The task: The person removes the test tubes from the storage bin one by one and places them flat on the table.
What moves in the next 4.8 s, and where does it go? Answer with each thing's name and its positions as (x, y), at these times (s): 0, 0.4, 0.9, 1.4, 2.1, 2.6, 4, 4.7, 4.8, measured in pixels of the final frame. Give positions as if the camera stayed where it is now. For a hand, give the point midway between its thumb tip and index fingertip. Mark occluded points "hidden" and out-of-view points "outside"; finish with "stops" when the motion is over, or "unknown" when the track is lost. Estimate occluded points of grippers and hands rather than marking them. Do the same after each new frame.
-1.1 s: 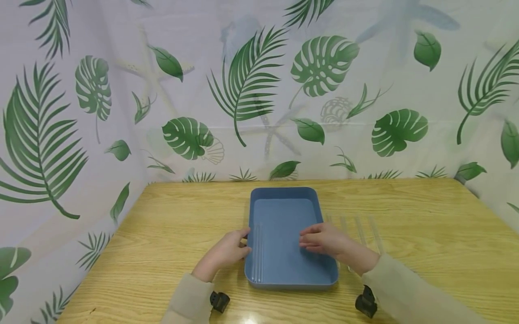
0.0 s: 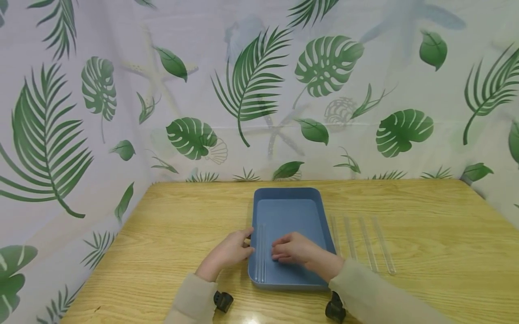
clear test tube: (264, 253) (264, 253) (264, 253) (263, 253) (261, 253) (262, 250) (302, 241) (326, 241) (329, 241)
right hand: (280, 240) (274, 243) (273, 244) (269, 244) (267, 246) (269, 243) (306, 232) (328, 234) (331, 233)

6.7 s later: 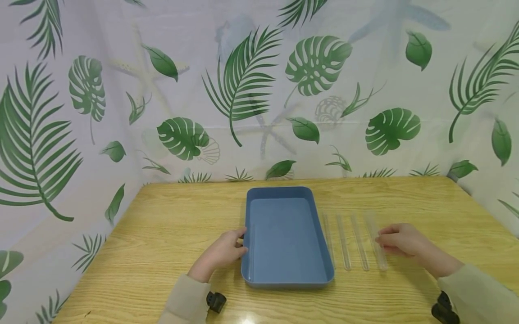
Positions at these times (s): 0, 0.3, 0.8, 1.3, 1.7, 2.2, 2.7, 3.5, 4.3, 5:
clear test tube: (377, 240) (385, 239) (392, 238) stops
right hand: (377, 230) (383, 230) (389, 230) (387, 231) (387, 232) (388, 233) (391, 233) (391, 227) (363, 223) (328, 226)

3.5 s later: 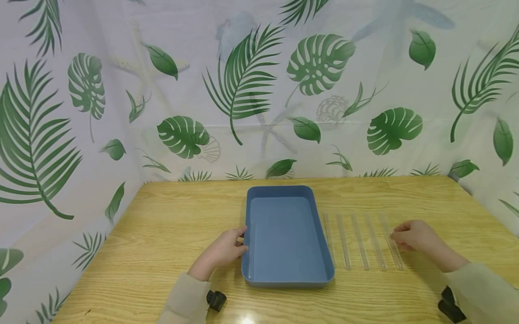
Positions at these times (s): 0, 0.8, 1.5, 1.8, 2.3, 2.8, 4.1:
right hand: (391, 228) (363, 223) (328, 226) (316, 226) (302, 231) (291, 240) (264, 242)

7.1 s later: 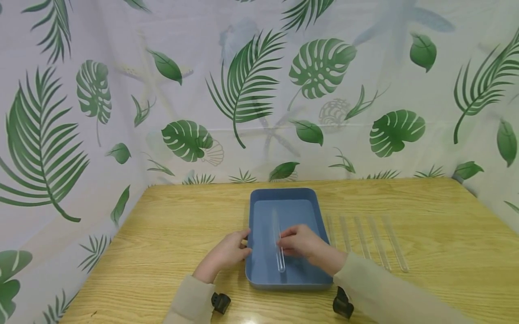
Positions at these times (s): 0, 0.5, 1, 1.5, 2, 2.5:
clear test tube: (278, 241) (290, 239) (307, 237) (324, 236) (341, 237) (362, 240)
right hand: (285, 233) (295, 232) (310, 231) (326, 229) (341, 227) (361, 226)

